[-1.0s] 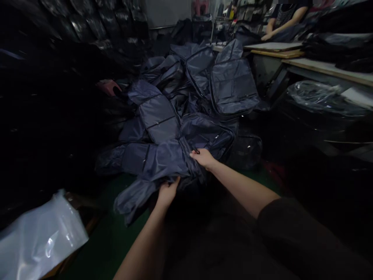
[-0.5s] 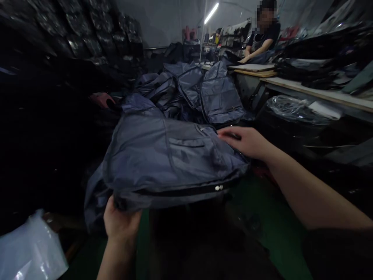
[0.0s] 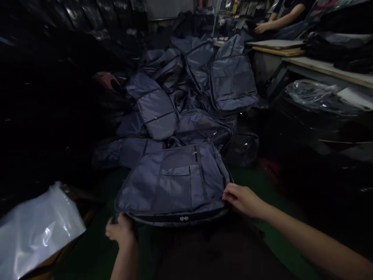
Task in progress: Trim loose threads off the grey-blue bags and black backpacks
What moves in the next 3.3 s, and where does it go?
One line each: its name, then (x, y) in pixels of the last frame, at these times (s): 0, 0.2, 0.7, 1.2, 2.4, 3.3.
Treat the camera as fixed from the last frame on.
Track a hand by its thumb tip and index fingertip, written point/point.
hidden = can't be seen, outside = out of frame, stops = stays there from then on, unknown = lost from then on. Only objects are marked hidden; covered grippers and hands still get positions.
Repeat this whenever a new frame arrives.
black backpack with grey-blue lining: (174, 183) (174, 180) (179, 181) (178, 179) (182, 188) (179, 191)
left hand: (128, 209)/(118, 207) (168, 207)/(167, 195) (174, 210)/(179, 202) (161, 201)/(168, 193) (194, 229)/(196, 224) (242, 186)/(231, 197)
right hand: (224, 198)/(224, 200) (223, 194)/(224, 198) (226, 213)/(221, 212) (228, 207)/(222, 206) (231, 161)/(228, 160) (216, 141)/(213, 140)

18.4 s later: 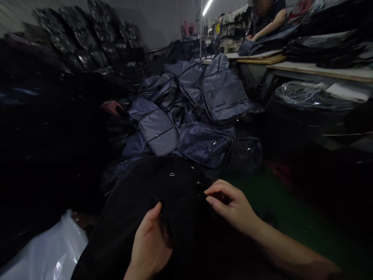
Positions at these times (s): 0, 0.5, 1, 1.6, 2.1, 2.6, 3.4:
black backpack with grey-blue lining: (163, 218) (166, 203) (179, 162) (186, 209) (177, 213) (173, 217) (173, 229)
small thread snips: (220, 198) (203, 183) (222, 151) (211, 198) (195, 197) (185, 203) (158, 203)
right hand: (211, 199)/(208, 195) (195, 193)/(196, 176) (216, 151)/(216, 147) (198, 208)/(198, 201) (185, 205)/(185, 201) (177, 211)/(176, 205) (161, 206)/(162, 201)

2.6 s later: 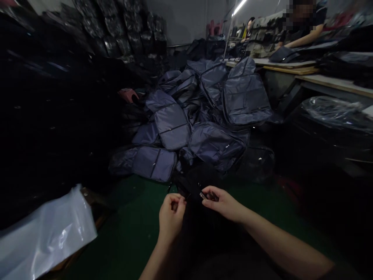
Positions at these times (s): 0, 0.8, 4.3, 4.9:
black backpack with grey-blue lining: (198, 208) (198, 220) (217, 214) (246, 175)
small thread snips: (211, 197) (185, 192) (285, 166) (319, 139)
left hand: (183, 199)/(181, 203) (181, 200)/(181, 200) (177, 134)/(183, 158) (139, 146)/(148, 150)
right hand: (203, 203)/(201, 197) (189, 196)/(189, 190) (262, 186)/(246, 150) unknown

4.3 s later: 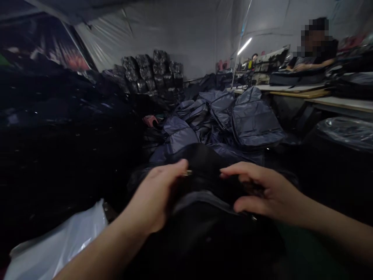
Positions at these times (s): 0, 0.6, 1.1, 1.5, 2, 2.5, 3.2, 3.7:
black backpack with grey-blue lining: (204, 214) (240, 195) (233, 195) (252, 208) (244, 197) (240, 205) (235, 207) (239, 204)
small thread snips: (252, 187) (282, 169) (302, 157) (263, 167) (292, 155) (325, 154) (272, 189) (350, 160)
left hand: (183, 165)/(186, 178) (160, 168)/(165, 171) (181, 151)/(194, 158) (205, 156)/(222, 168) (192, 183)/(188, 196) (171, 213)/(171, 222) (181, 210)/(183, 227) (177, 199)/(176, 208)

